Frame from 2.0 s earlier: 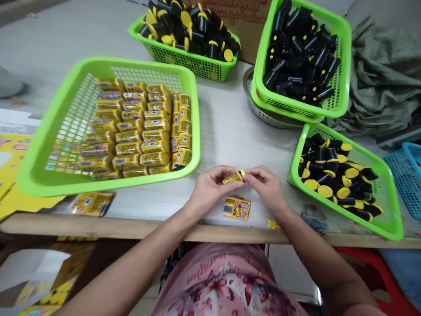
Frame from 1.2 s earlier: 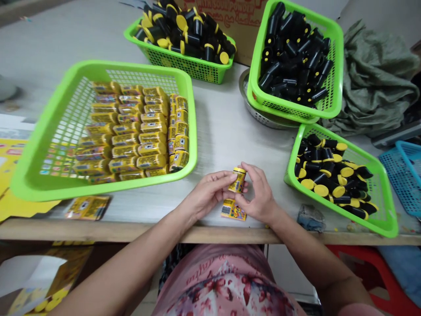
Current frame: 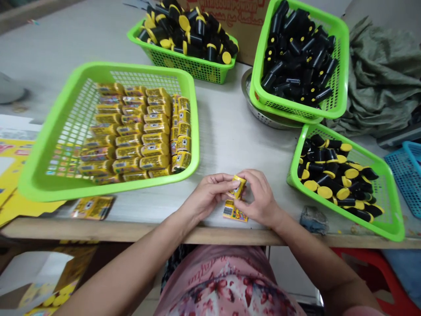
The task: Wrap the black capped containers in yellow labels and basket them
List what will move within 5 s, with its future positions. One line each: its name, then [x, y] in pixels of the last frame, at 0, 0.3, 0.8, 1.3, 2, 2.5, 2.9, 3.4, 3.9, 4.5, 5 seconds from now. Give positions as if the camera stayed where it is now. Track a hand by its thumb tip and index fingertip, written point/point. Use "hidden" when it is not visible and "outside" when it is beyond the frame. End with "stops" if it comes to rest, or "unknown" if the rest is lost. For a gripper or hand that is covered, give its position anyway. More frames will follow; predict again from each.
black capped container in yellow label: [237, 187] [238, 184] [230, 182] [172, 77] [180, 93] stops
black container with yellow cap: hidden hidden hidden hidden hidden hidden hidden hidden hidden [318, 138] [279, 179]
yellow label sleeve: hidden hidden hidden hidden hidden hidden hidden [234, 210] [250, 193] [249, 185] [251, 193]
left hand: [243, 185]/[241, 182] [245, 186]/[242, 177] [240, 191]/[236, 164] [245, 188]/[243, 176] [238, 184]/[241, 178] [239, 181]/[240, 175] [241, 182]/[239, 177] [220, 196]/[219, 189] [251, 191]/[245, 196] [247, 187]/[244, 185] [250, 197]/[246, 192]
right hand: [239, 193]/[236, 178] [240, 190]/[236, 174] [248, 182]/[223, 176] [173, 70]/[167, 80] [177, 78]/[165, 80] [316, 221]/[312, 216] [301, 224]/[300, 215] [246, 215]/[237, 212] [276, 188]/[272, 177] [317, 144]/[319, 138] [283, 188]/[276, 172]

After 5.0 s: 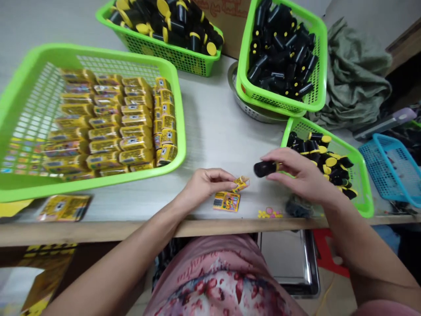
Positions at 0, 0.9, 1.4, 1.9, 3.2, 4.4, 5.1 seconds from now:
black container with yellow cap: [266, 168] [241, 170] [236, 169] [235, 164] [226, 173] [231, 169] [228, 171]
yellow label sleeve: [240, 183] [226, 184] [222, 176] [219, 167] [224, 175] [230, 171] [227, 173]
left hand: [240, 187]/[236, 183] [235, 177]/[231, 168] [232, 172]/[227, 161] [228, 170]/[224, 156] [226, 165]/[230, 160] [230, 163]/[238, 166] [232, 166]/[230, 162]
right hand: [270, 176]/[264, 162] [241, 178]/[234, 167] [238, 174]/[229, 165] [233, 172]/[227, 160] [235, 171]/[230, 156] [229, 180]/[235, 149] [229, 180]/[231, 155]

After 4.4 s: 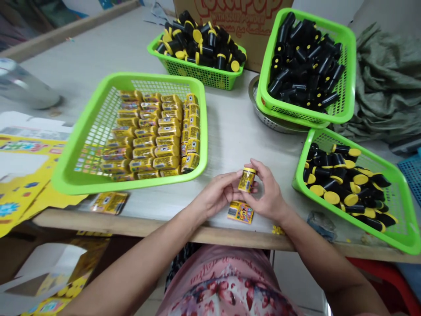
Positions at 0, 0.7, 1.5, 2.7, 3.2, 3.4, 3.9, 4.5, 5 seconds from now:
black container with yellow cap: [247, 179] [244, 181] [242, 182] [190, 144] [109, 177] stops
yellow label sleeve: [246, 181] [243, 183] [242, 184] [189, 145] [108, 177] stops
yellow label sleeve: hidden hidden hidden hidden hidden hidden [239, 212] [237, 213] [253, 195]
left hand: [246, 174]/[253, 177] [248, 177]/[246, 172] [249, 181]/[247, 181] [259, 201]/[255, 176] unknown
right hand: [244, 189]/[251, 160] [244, 190]/[248, 166] [241, 191]/[246, 166] [194, 160]/[190, 142] [103, 183]/[107, 177] [105, 176]/[97, 165] [250, 209]/[249, 209] [246, 217]/[237, 215] [266, 195]/[258, 186]

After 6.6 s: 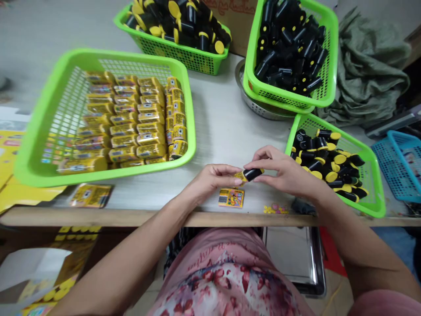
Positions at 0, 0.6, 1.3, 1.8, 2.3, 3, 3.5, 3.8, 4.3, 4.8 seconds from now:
black container with yellow cap: [252, 174] [241, 174] [234, 171] [235, 168] [238, 168] [235, 174] [231, 167] [235, 156] [132, 160] [124, 162]
yellow label sleeve: [239, 176] [229, 174] [230, 177] [233, 168] [238, 169] [234, 176] [230, 168] [234, 156] [130, 161] [122, 162]
left hand: [244, 184]/[243, 175] [245, 178]/[237, 175] [236, 168]/[239, 173] [241, 172]/[236, 165] [238, 165]/[244, 170] [239, 169]/[239, 170] [242, 175]/[238, 163] [246, 187]/[244, 160] unknown
right hand: [253, 180]/[242, 172] [244, 176]/[230, 165] [243, 170]/[235, 161] [242, 160]/[242, 161] [238, 177]/[241, 149] [237, 184]/[237, 157] [240, 181]/[230, 159] [246, 163]/[226, 149] [126, 169]/[123, 161] [212, 159]/[213, 157]

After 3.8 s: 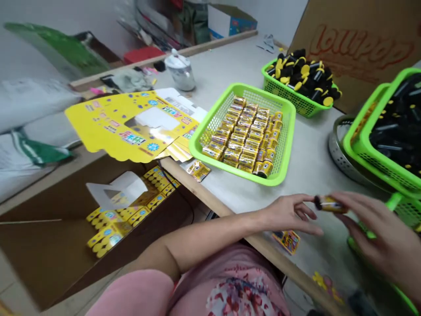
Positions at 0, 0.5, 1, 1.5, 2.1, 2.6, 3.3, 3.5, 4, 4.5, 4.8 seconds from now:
black container with yellow cap: [331, 205] [236, 159] [230, 158] stops
yellow label sleeve: [332, 205] [235, 159] [229, 158] stops
black container with yellow cap: hidden hidden hidden hidden hidden hidden hidden outside [407, 237] [318, 218] [312, 214]
yellow label sleeve: hidden hidden hidden hidden [297, 237] [294, 228] [299, 221] [303, 220] [304, 224] [301, 219] [298, 214]
right hand: [341, 218]/[329, 195] [234, 165]/[234, 158] [315, 198]/[311, 195] [380, 311]/[367, 299] [325, 262]/[323, 246] [304, 238]/[296, 223] outside outside outside [330, 221]/[321, 211] [321, 221]/[317, 208]

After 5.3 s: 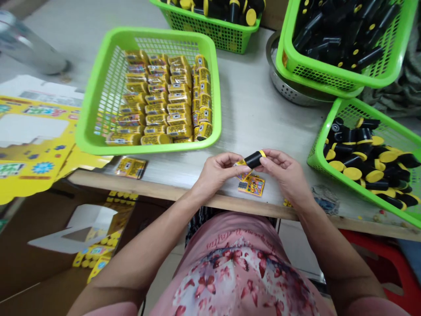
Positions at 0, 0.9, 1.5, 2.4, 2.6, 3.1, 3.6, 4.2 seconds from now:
black container with yellow cap: [255, 159] [253, 160] [254, 158] [262, 157] [257, 158] [265, 154] [261, 160] [256, 162]
left hand: [254, 168]/[245, 164] [256, 171]/[241, 164] [252, 165]/[248, 160] [245, 162]/[244, 160] [246, 162]/[245, 159] [245, 163]/[244, 164] [246, 168]/[243, 160] [251, 171]/[243, 160]
right hand: [260, 160]/[260, 154] [258, 161]/[259, 157] [260, 159]/[262, 156] [269, 159]/[268, 153] [263, 163]/[267, 152] [272, 157]/[275, 150] [268, 165]/[270, 152] [260, 168]/[267, 157]

